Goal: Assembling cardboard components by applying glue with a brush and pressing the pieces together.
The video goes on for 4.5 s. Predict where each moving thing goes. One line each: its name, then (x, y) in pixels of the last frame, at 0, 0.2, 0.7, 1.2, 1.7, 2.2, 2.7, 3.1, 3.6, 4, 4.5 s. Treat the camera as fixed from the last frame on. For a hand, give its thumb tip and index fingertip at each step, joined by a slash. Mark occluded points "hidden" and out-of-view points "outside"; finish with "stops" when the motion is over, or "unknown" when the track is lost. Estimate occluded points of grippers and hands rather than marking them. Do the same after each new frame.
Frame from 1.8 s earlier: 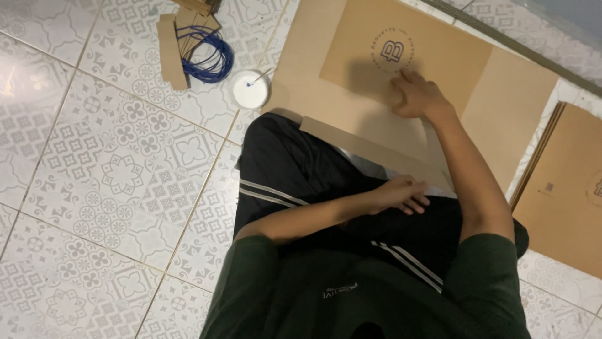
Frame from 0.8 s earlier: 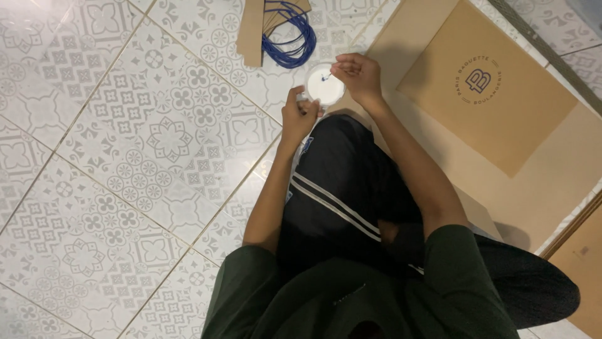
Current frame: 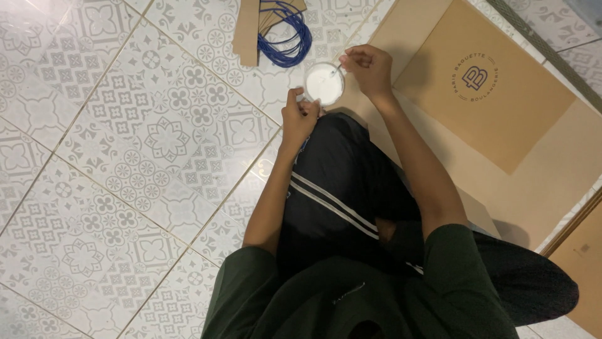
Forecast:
folded brown cardboard bag sheet with logo: (459, 127) (459, 127) (459, 127) (457, 123) (464, 131) (468, 131) (471, 138) stops
small glue brush: (340, 67) (341, 64) (342, 57) (342, 54) (342, 63) (364, 52) (505, 96) (448, 108) (452, 100) (440, 103) (432, 105)
left hand: (316, 103)/(304, 91) (316, 101)/(304, 89) (359, 139)/(359, 122) (384, 147)/(384, 149) (406, 198)/(414, 178) (389, 182)/(383, 164) (394, 100)/(400, 97) (398, 92)/(418, 85) (395, 115)/(411, 90) (395, 122)/(412, 94) (393, 121)/(411, 93)
right hand: (341, 59)/(345, 54) (344, 57)/(346, 50) (356, 45)/(357, 43) (354, 44)/(357, 41) (343, 59)/(347, 57) (386, 40)/(388, 38) (535, 103)/(532, 103) (463, 111)/(463, 113) (472, 103)/(470, 106) (457, 105)/(456, 105) (448, 106)/(446, 106)

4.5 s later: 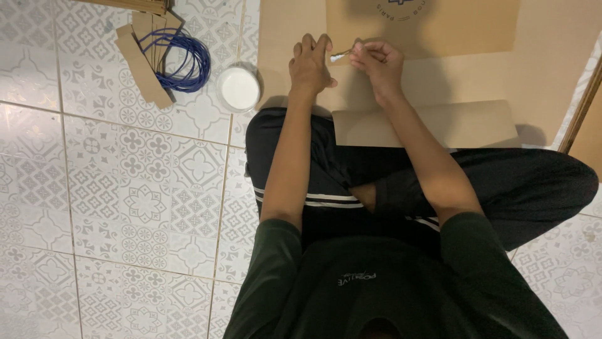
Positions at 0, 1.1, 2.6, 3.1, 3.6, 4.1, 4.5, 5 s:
small glue brush: (346, 54) (348, 55) (365, 55) (371, 55) (376, 57) (380, 57) (386, 57) (391, 58)
right hand: (358, 48)/(360, 46) (359, 48)/(362, 48) (375, 48)/(378, 50) (382, 49)/(385, 50) (387, 51)/(391, 52) (391, 51)/(394, 54) (396, 52)/(399, 54) (401, 52)/(406, 54)

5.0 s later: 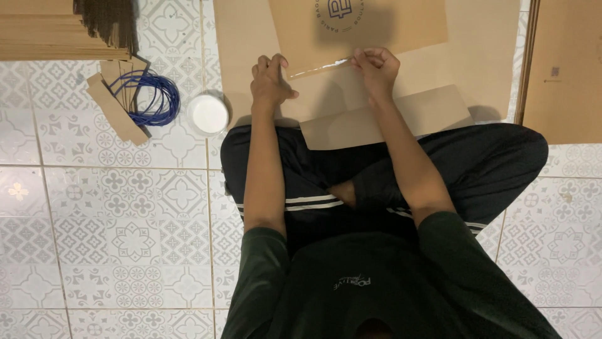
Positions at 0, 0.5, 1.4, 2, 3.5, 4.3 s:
small glue brush: (349, 58) (356, 57) (373, 55) (380, 54) (402, 48) (413, 45)
right hand: (357, 52)/(362, 53) (365, 51)/(369, 51) (384, 48)/(387, 51) (390, 45)/(395, 48) (414, 44)/(418, 41) (428, 42)/(430, 39)

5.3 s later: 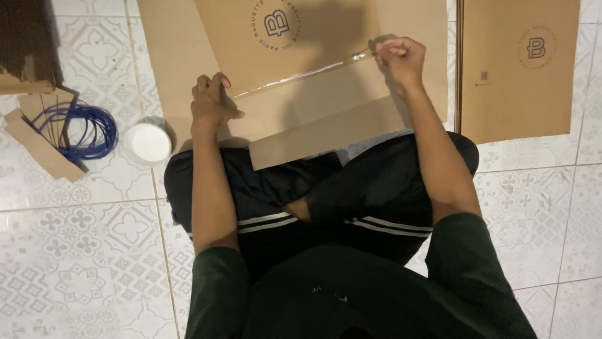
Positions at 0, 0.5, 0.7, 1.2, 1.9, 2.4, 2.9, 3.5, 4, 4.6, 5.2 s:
small glue brush: (369, 54) (360, 56) (361, 56) (362, 54) (361, 55) (365, 54) (369, 52) (376, 49) (381, 48) (389, 49) (392, 48)
right hand: (378, 46)/(382, 46) (369, 49)/(371, 51) (367, 49)/(370, 50) (369, 49)/(371, 51) (368, 48)/(370, 51) (373, 48)/(375, 49) (376, 48)/(380, 44) (384, 46)/(388, 41) (391, 47)/(394, 41) (398, 45)/(403, 40) (401, 44)/(407, 39)

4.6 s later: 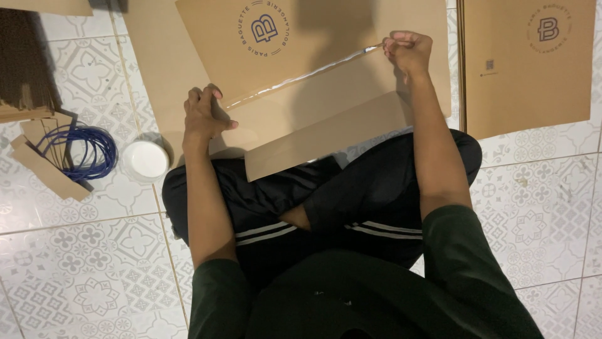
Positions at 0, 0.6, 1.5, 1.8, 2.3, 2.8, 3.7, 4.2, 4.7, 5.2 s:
small glue brush: (379, 45) (383, 44) (394, 33) (406, 13) (278, 82) (270, 102) (268, 100) (267, 100) (269, 105) (274, 100)
left hand: (233, 133)/(218, 101) (232, 134)/(217, 101) (233, 133)/(217, 102) (249, 128)/(228, 100) (271, 127)/(254, 92) (275, 129)/(257, 79) stops
right hand: (388, 41)/(393, 35) (392, 40)/(397, 33) (411, 36)/(418, 22) (427, 16)/(430, 13) (286, 77)/(286, 69) (269, 101)/(268, 99) (270, 98)/(268, 95) (270, 99)/(268, 97) (271, 103)/(270, 101) (278, 97)/(276, 93)

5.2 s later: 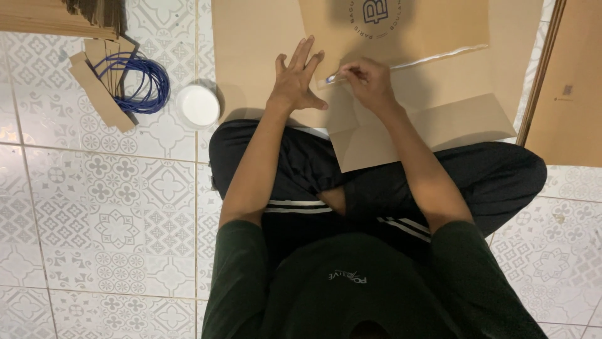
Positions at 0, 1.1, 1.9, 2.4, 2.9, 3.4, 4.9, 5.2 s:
small glue brush: (339, 76) (352, 68) (355, 72) (363, 68) (367, 65) (367, 68) (376, 67) (377, 65)
left hand: (323, 110)/(321, 53) (319, 108)/(317, 51) (315, 107)/(315, 48) (313, 108)/(314, 48) (312, 108)/(312, 48) stops
right hand: (343, 73)/(343, 70) (354, 67)/(354, 66) (358, 70)/(356, 69) (365, 66)/(364, 63) (369, 62)/(368, 60) (369, 64)/(368, 61) (377, 63)/(377, 60) (378, 62)/(378, 58)

